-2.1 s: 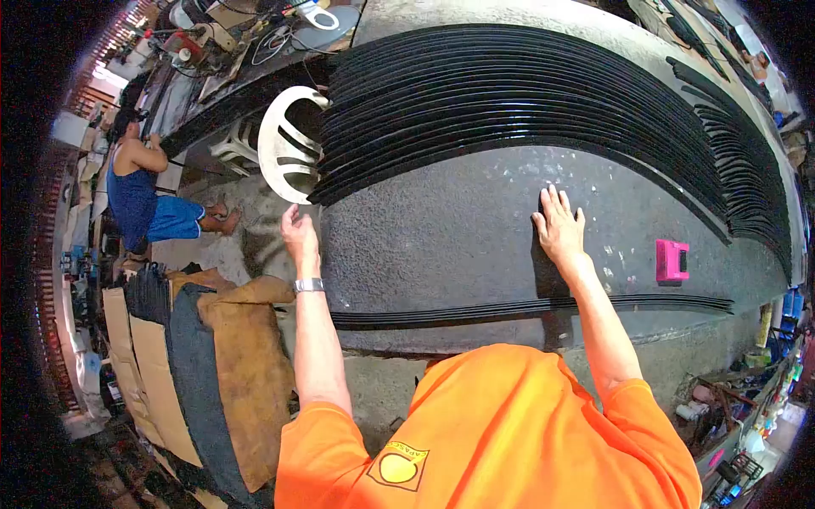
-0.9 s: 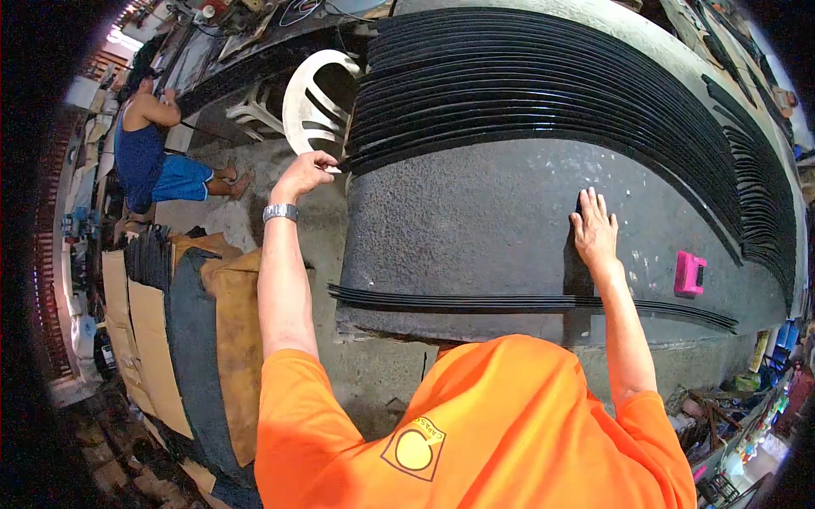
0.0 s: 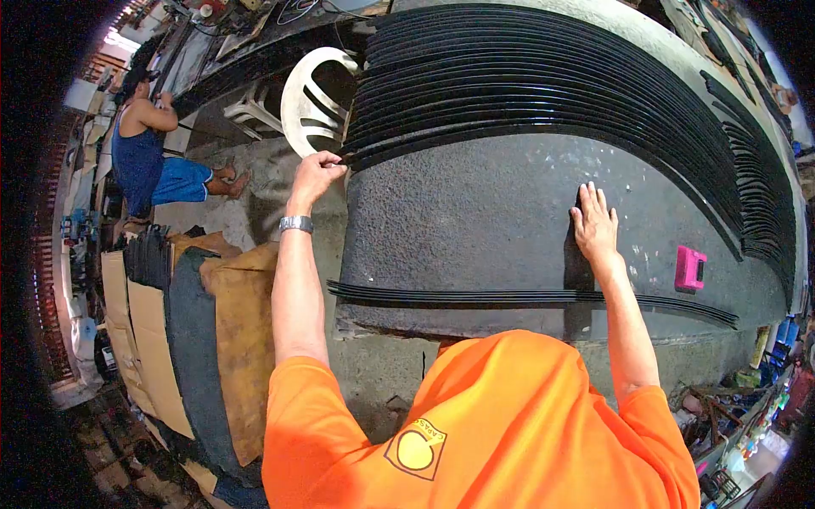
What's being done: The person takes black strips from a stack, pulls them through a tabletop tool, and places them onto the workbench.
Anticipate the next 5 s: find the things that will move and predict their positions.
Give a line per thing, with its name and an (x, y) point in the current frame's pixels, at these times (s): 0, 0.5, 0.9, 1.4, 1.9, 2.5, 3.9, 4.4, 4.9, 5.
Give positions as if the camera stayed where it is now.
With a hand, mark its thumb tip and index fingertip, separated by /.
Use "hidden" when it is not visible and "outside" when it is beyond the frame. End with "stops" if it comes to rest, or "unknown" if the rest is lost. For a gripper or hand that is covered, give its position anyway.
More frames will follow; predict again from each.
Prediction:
long black strip: (541, 130) (554, 130) (591, 133) (645, 154) (661, 164) (675, 171) hidden hidden hidden hidden
bundle of straight black strips: (541, 298) (541, 298) (541, 298) (541, 298) (541, 298) (541, 298) (541, 298) (581, 270) (581, 277) (577, 278)
left hand: (344, 170)/(337, 162) (355, 180)/(344, 169) (365, 164)/(357, 158) (379, 193)/(358, 180) (556, 247)/(523, 225) (556, 245)/(526, 223) (626, 271)/(609, 268) (662, 291)/(648, 288) (658, 292)/(649, 292) (654, 290)/(646, 290)

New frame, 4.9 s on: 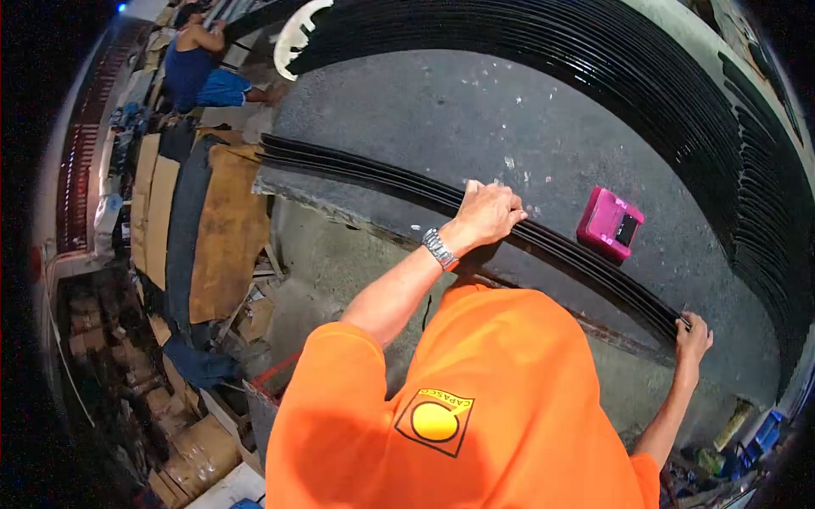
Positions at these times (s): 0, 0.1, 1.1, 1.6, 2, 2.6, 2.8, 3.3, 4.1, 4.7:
long black strip: hidden hidden (545, 187) (559, 197) (630, 226) (686, 281) (691, 298) (702, 353) (720, 380) (638, 196)
bundle of straight black strips: (503, 221) (497, 220) (528, 220) stops
left hand: (521, 215)/(511, 214) (513, 210)/(505, 209) (511, 177)/(541, 178) (583, 211)/(610, 214) (619, 227)/(633, 225) (631, 232)/(634, 224) (631, 232)/(633, 221) (632, 227)/(626, 215) (686, 271)/(683, 259) (219, 59)/(205, 69)
right hand: (680, 323)/(685, 315) (677, 320)/(682, 313) (567, 205)/(569, 206) (620, 234)/(622, 231) (693, 297)/(693, 296) (734, 377)/(735, 375) (733, 405)/(733, 405) (711, 479)/(716, 478) outside (707, 348)/(708, 344)

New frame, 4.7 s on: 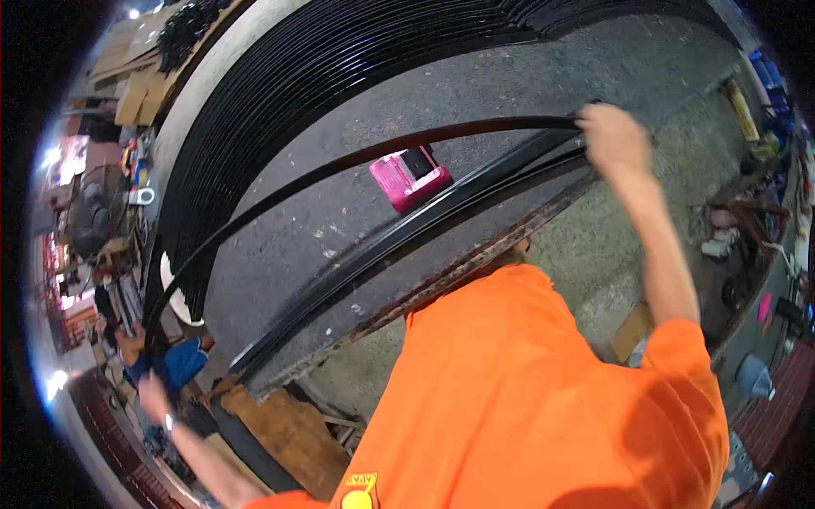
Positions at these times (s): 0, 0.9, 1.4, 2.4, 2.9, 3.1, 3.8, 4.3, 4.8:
long black strip: (350, 160) (302, 240) (363, 187) (550, 92) (541, 104) (536, 110) (519, 129) (373, 123) (339, 144)
left hand: (152, 368)/(153, 379) (198, 438)/(202, 448) (225, 381)/(222, 391) (340, 231)/(332, 238) unknown
right hand: (593, 122)/(592, 118) (399, 179)/(387, 174) (560, 103)/(559, 99) (763, 166)/(767, 164) unknown

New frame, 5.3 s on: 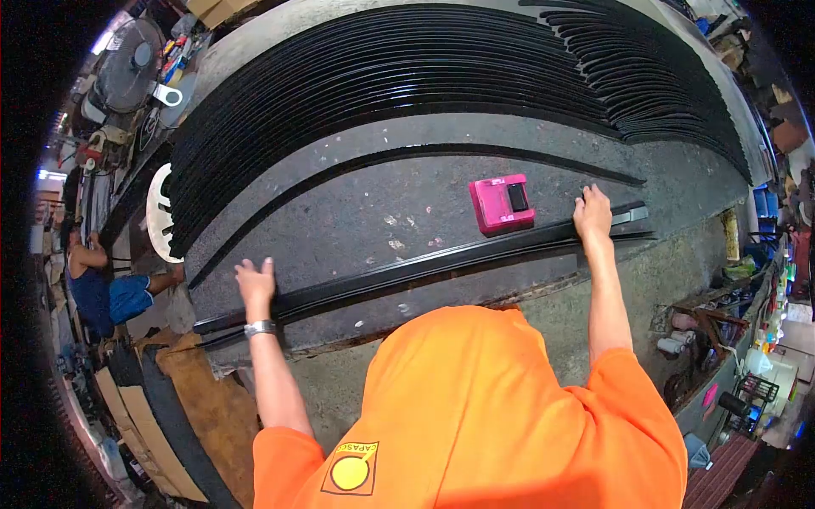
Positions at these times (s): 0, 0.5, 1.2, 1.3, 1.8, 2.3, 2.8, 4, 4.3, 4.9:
long black strip: (395, 154) (395, 154) (395, 154) (395, 154) (395, 154) (395, 154) (395, 154) (395, 154) (395, 154) (428, 158)
left hand: (263, 260)/(244, 261) (293, 258)/(266, 262) (294, 258)/(269, 263) (294, 258)/(267, 262) (296, 271)/(266, 262) (296, 281)/(267, 263) (296, 282)/(266, 261) (301, 282)/(269, 262) (293, 281)/(270, 270) (248, 242)/(227, 205)
right hand: (580, 199)/(587, 189) (578, 203)/(587, 189) (580, 201)/(586, 187) (581, 201)/(585, 188) (392, 227)/(386, 205) (357, 244)/(357, 224) (373, 249)/(377, 238) (566, 202)/(570, 199) (565, 209)/(571, 200) (595, 181)/(605, 153)

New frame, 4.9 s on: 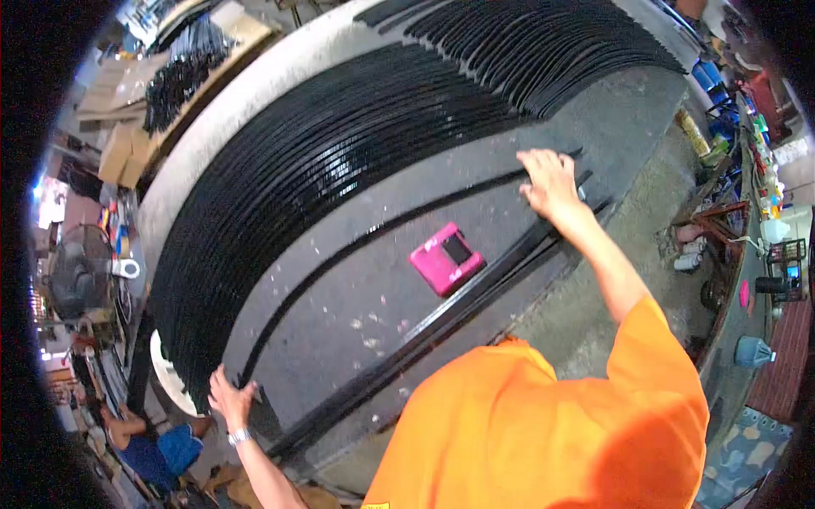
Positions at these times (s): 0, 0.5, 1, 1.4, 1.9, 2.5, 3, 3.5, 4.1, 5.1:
long black strip: (367, 237) (369, 240) (381, 254) (380, 277) (376, 286) (369, 285) (366, 266) (345, 227) (339, 222) (348, 210)
left hand: (252, 389)/(220, 366) (246, 389)/(236, 376) (198, 406)/(189, 396) (200, 427)/(187, 427) (209, 438)/(197, 432) (204, 429)/(196, 423) (222, 417)/(215, 415) (229, 402)/(220, 398) (226, 382)/(220, 379) (221, 382)/(212, 376)
right hand: (526, 189)/(522, 157) (532, 171)/(520, 158) (548, 143)/(540, 132) (588, 139)/(576, 113) (595, 130)/(580, 107) (593, 130)/(580, 109) (577, 133)/(562, 115) (520, 151)/(513, 143) (499, 153)/(494, 144) (490, 144)/(483, 135)

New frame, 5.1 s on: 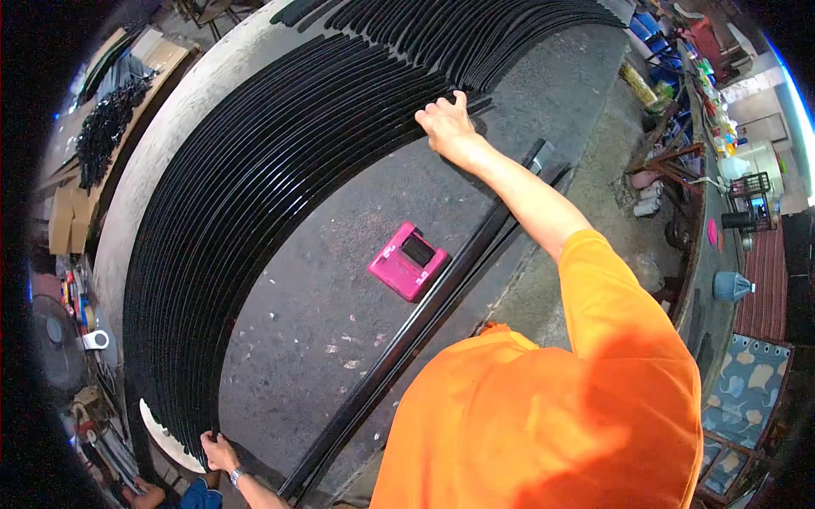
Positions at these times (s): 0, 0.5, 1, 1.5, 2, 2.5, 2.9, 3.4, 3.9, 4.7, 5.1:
long black strip: (295, 223) (269, 244) (269, 244) (222, 346) (222, 353) hidden hidden hidden hidden hidden hidden
bundle of straight black strips: (414, 333) (414, 333) (414, 333) (414, 333) (414, 333) (390, 302) (393, 289) (400, 302) (409, 305) (408, 282) (396, 304)
left hand: (218, 436)/(208, 432) (257, 439)/(245, 439) (267, 441)/(251, 445) (233, 479)/(218, 476) (221, 475)/(212, 475) (370, 440)/(336, 422) (390, 421)/(360, 412) (421, 389)/(390, 388) (425, 393)/(401, 383) (392, 401)/(377, 387) (338, 449)/(315, 440)
right hand: (433, 129)/(424, 121) (458, 163)/(455, 146) (459, 160)/(454, 141) (443, 257)/(434, 232) (476, 333)/(469, 316) (499, 324)/(500, 302) (493, 258)/(493, 230) (505, 221)/(500, 196) (507, 209)/(500, 188) (533, 212)/(529, 195) (499, 241)/(495, 223)

